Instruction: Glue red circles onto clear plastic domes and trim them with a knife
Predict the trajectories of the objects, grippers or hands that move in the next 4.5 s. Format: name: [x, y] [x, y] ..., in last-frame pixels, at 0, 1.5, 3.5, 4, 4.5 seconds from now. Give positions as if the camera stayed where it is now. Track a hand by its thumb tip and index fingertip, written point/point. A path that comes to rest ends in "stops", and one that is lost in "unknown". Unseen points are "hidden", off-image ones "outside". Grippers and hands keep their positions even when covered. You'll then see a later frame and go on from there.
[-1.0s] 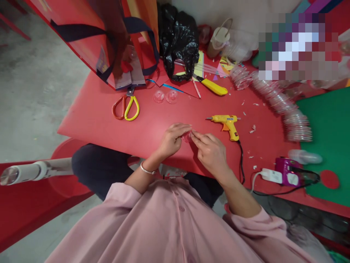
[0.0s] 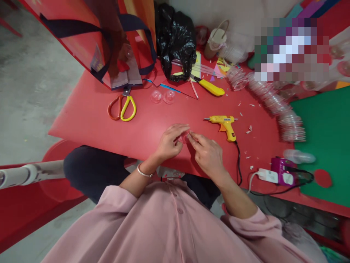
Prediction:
left hand: [177, 141]/[191, 129] [184, 138]/[194, 134] [205, 129]/[215, 113] [240, 131]/[254, 112] [212, 90]/[219, 80]

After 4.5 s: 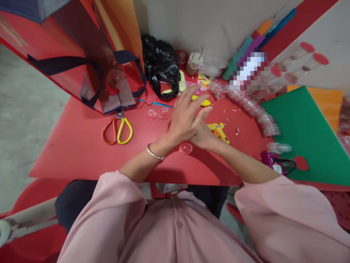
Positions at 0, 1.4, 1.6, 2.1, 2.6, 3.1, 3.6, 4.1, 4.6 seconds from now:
clear plastic dome with red circle: [186, 148] [186, 127] [186, 130] [190, 127] [188, 128] [181, 125] [179, 121] [186, 123] [191, 127]
left hand: [210, 110]/[211, 99] [190, 133]/[190, 120] [189, 133]/[190, 124] [189, 136]/[191, 118] [189, 134]/[191, 121] [180, 119]/[182, 117] [178, 119]/[176, 112] [186, 130]/[180, 118] [196, 136]/[185, 122]
right hand: [183, 130]/[178, 124] [184, 137]/[193, 119] [183, 138]/[193, 121] [189, 136]/[195, 119] [185, 138]/[194, 118] [189, 136]/[200, 115] [187, 135]/[186, 139] [188, 134]/[192, 126] [187, 135]/[191, 123]

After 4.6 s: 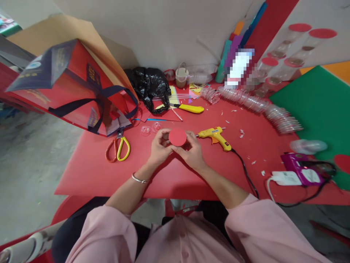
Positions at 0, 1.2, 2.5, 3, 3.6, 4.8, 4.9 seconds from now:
clear plastic dome with red circle: [177, 137] [177, 134] [180, 141] [176, 139] [165, 135] stops
left hand: [181, 146]/[170, 133] [172, 140]/[174, 132] [173, 142]/[176, 134] [169, 137]/[173, 136] [159, 133]/[161, 129] stops
right hand: [172, 146]/[176, 133] [174, 144]/[176, 142] [171, 148]/[180, 138] [174, 144]/[176, 138] [174, 145]/[171, 142] [167, 155]/[171, 159] [167, 155]/[169, 159]

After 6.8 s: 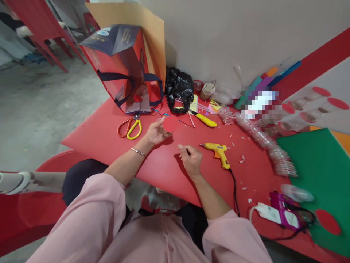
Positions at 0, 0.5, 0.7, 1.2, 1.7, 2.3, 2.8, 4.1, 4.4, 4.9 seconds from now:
clear plastic dome with red circle: [170, 124] [177, 128] [183, 137] [182, 147] hidden hidden hidden hidden hidden [181, 145]
left hand: [165, 117]/[170, 121] [176, 130]/[176, 123] [183, 141]/[184, 131] [182, 144]/[189, 134] [185, 144]/[191, 135] [186, 151]/[191, 140] [186, 152]/[191, 141] [183, 142]/[189, 137] [184, 144]/[190, 139] [184, 156]/[190, 140]
right hand: [180, 145]/[178, 152] [184, 147]/[183, 150] [184, 148]/[192, 138] [187, 147]/[188, 136] [180, 146]/[176, 138] [175, 148]/[173, 139] [176, 148]/[173, 140] [177, 148]/[175, 139] [177, 149]/[177, 139] [181, 149]/[187, 136]

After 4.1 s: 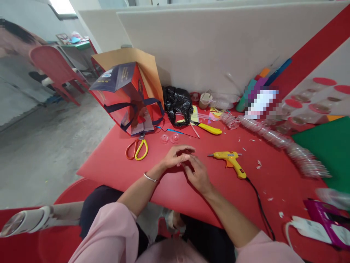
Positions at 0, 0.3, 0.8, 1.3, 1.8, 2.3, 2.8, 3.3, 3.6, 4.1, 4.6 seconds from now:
clear plastic dome with red circle: hidden hidden [189, 160] [190, 158] [186, 150] [187, 150] [189, 150] [186, 143] [182, 149] [185, 156] [192, 159]
left hand: [190, 157]/[195, 151] [191, 159]/[196, 152] [193, 171]/[197, 153] [191, 165]/[197, 153] [185, 148]/[189, 147] [185, 150]/[190, 145] [184, 150]/[187, 143] [182, 145]/[182, 138] [184, 148]/[184, 143] [187, 161]/[187, 156] [186, 158]/[189, 153]
right hand: [185, 164]/[181, 155] [185, 164]/[183, 155] [189, 165]/[192, 151] [191, 162]/[193, 149] [197, 162]/[197, 150] [202, 161]/[200, 148] [189, 161]/[196, 146] [191, 160]/[193, 148] [203, 157]/[204, 146] [188, 168]/[187, 148] [199, 183]/[193, 164]

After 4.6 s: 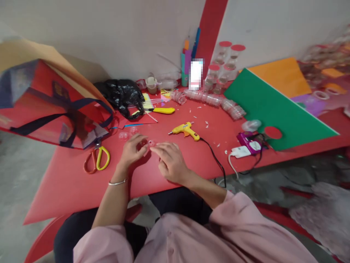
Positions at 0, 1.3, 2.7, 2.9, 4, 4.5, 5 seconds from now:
clear plastic dome with red circle: [151, 144] [153, 146] [153, 146] [153, 146] [145, 136] [146, 140] [152, 142]
white charger with cable: [241, 152] [204, 174] [248, 126] [245, 131] [236, 129] stops
yellow hot glue gun: [184, 129] [184, 129] [184, 129] [184, 129] [182, 130] [185, 131] [190, 125]
left hand: [148, 146]/[149, 140] [210, 178]/[203, 171] [242, 111]/[243, 119] [227, 115]/[229, 119] [148, 133]/[149, 131] [150, 137]/[147, 137] [159, 145]/[153, 139]

